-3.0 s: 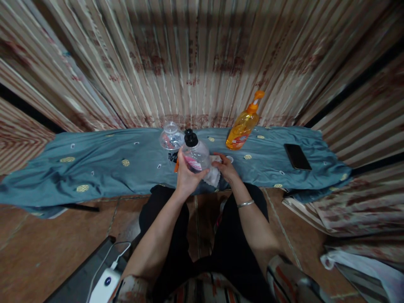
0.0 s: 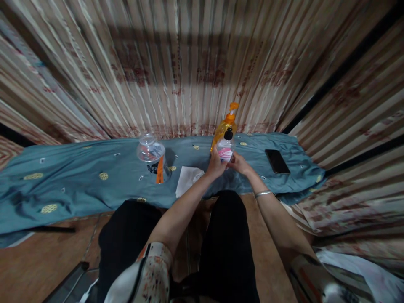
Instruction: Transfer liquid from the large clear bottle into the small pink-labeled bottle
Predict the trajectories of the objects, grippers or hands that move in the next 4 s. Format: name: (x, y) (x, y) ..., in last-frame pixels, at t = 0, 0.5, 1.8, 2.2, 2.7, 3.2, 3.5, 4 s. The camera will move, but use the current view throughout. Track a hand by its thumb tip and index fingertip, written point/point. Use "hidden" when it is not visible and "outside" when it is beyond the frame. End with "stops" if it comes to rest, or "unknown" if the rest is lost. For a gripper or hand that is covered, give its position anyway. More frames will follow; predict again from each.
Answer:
small pink-labeled bottle with black cap: (225, 149) (225, 152) (207, 150) stops
large clear plastic bottle: (152, 157) (152, 157) (167, 157) (165, 159) (165, 162) (163, 163) stops
white bottle cap: hidden hidden (195, 154) (180, 147) (178, 152) stops
left hand: (226, 162)/(220, 142) (227, 168)/(216, 148) (174, 168)/(158, 150) (168, 171)/(159, 152) (167, 173)/(163, 152) (166, 173)/(163, 153) stops

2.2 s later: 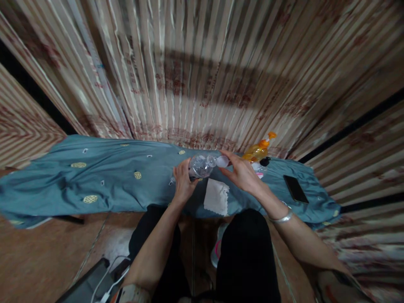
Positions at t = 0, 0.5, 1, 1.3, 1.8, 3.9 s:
large clear plastic bottle: (197, 167) (196, 170) (194, 171) (194, 171) (193, 172) (201, 176)
white bottle cap: (222, 161) (220, 165) (218, 165) (218, 166) (217, 165) (205, 152)
left hand: (195, 178)/(191, 160) (194, 180)/(195, 161) (192, 181)/(195, 161) (191, 181)/(194, 162) (190, 181)/(193, 162) (206, 187)/(192, 163)
right hand: (218, 169)/(214, 154) (217, 172)/(212, 162) (212, 168)/(215, 166) stops

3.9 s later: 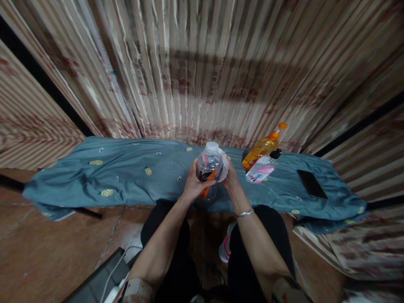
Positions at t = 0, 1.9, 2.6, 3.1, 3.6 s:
large clear plastic bottle: (209, 171) (211, 177) (201, 173) (186, 163) (176, 157)
white bottle cap: (212, 147) (211, 144) (192, 143) (178, 141) (175, 139)
white tissue: hidden (220, 180) (215, 182) (230, 186) (205, 168)
left hand: (214, 182)/(199, 159) (212, 174)/(203, 160) (208, 166)/(196, 160) (196, 164)/(176, 149) (188, 159)/(162, 143)

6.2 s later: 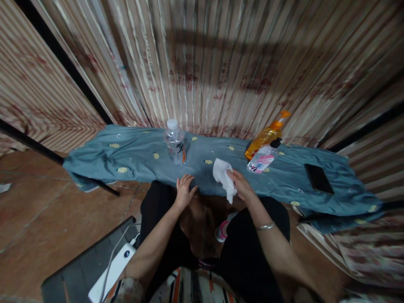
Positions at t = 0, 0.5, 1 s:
white tissue: (224, 177) (210, 175) (210, 174)
left hand: (193, 187)/(195, 179) (198, 187)/(199, 174) (212, 184)/(212, 173)
right hand: (219, 169)/(219, 166) (244, 175)/(245, 174) (313, 175)/(325, 176)

